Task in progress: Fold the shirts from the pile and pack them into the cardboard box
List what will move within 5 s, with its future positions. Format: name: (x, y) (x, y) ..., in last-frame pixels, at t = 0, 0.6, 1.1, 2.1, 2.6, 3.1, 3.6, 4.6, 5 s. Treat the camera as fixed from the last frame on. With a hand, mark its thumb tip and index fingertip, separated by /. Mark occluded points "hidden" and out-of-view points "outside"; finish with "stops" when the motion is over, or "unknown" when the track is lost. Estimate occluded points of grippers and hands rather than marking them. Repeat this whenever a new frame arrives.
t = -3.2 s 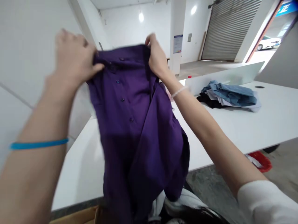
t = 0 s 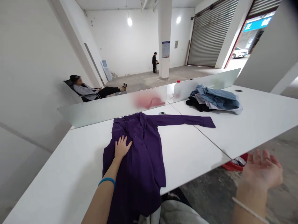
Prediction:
purple button-up shirt: (138, 159) (135, 160) (137, 161) (145, 160) (148, 159) (144, 160) (143, 159) (140, 160) (146, 159)
left hand: (131, 142)/(127, 136) (130, 164)/(128, 157) (129, 178)/(128, 168) (94, 190)/(100, 184) (108, 192)/(109, 185) (141, 203)/(144, 198) (157, 197)/(156, 180) (158, 186)/(162, 183) (153, 180)/(154, 175)
right hand: (261, 156)/(269, 148) (158, 171)/(155, 156) (175, 154)/(172, 146) (194, 167)/(190, 156) (196, 166)/(193, 159) (189, 173)/(177, 164) (188, 179)/(170, 165) (182, 196)/(169, 178) (209, 173)/(202, 160)

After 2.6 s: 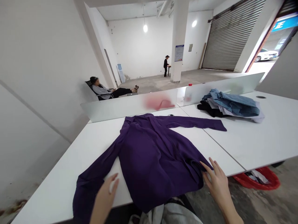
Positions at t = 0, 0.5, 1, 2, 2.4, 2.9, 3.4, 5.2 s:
purple button-up shirt: (154, 157) (150, 156) (149, 156) (147, 157) (152, 157) stops
left hand: (117, 180)/(118, 175) (144, 196)/(148, 192) (161, 194)/(161, 177) (163, 183)/(167, 181) (158, 176)/(159, 172) (163, 183)/(166, 179) (140, 179)/(145, 176) unknown
right hand: (203, 171)/(200, 163) (194, 175)/(183, 165) (194, 182)/(175, 166) (186, 198)/(173, 177) (217, 179)/(210, 166) (212, 174)/(212, 167) (209, 174)/(208, 167) (125, 122)/(126, 122)

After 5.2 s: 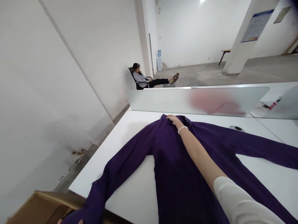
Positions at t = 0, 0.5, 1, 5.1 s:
purple button-up shirt: (193, 171) (188, 163) (187, 163) (190, 180)
right hand: (163, 117)/(164, 117) (161, 115)/(162, 112) (159, 118)/(160, 114) (209, 185)/(200, 169)

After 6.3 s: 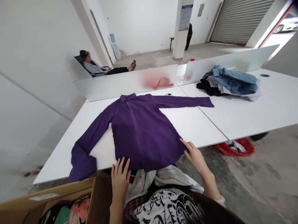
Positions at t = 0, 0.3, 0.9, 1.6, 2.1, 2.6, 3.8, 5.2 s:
left hand: (128, 170)/(129, 160) (121, 169)/(124, 159) (120, 172)/(124, 160) (113, 178)/(115, 163) (135, 168)/(144, 158) (128, 165)/(132, 157) (136, 166)/(142, 155) (139, 150)/(142, 145)
right hand: (186, 150)/(180, 140) (185, 145)/(179, 140) (184, 148)/(176, 137) (197, 146)/(188, 137) (155, 159)/(147, 159) (153, 161)/(148, 162) (158, 134)/(159, 138) (129, 103)/(129, 101)

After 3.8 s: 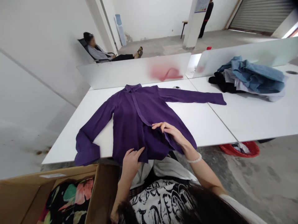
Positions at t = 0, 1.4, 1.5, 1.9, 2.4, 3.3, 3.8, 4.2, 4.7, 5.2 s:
left hand: (138, 158)/(144, 148) (142, 142)/(145, 138) (144, 143)/(146, 138) (153, 146)/(154, 139) (154, 148)/(155, 141) (97, 153)/(96, 150) (100, 134)/(102, 126) (132, 133)/(132, 129) (125, 115)/(125, 113) unknown
right hand: (164, 129)/(164, 134) (133, 94)/(133, 91) (131, 92)/(131, 89) (132, 87)/(133, 84) (127, 96)/(127, 93) (146, 144)/(141, 136) (145, 143)/(141, 135) (147, 141)/(143, 132) (163, 129)/(158, 125) (195, 114)/(195, 110)

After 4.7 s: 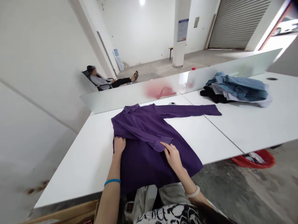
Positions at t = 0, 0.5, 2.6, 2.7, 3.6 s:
right hand: (165, 148)/(159, 143) (194, 128)/(194, 124) (175, 181)/(167, 175) (184, 180)/(176, 174) (162, 140)/(158, 139)

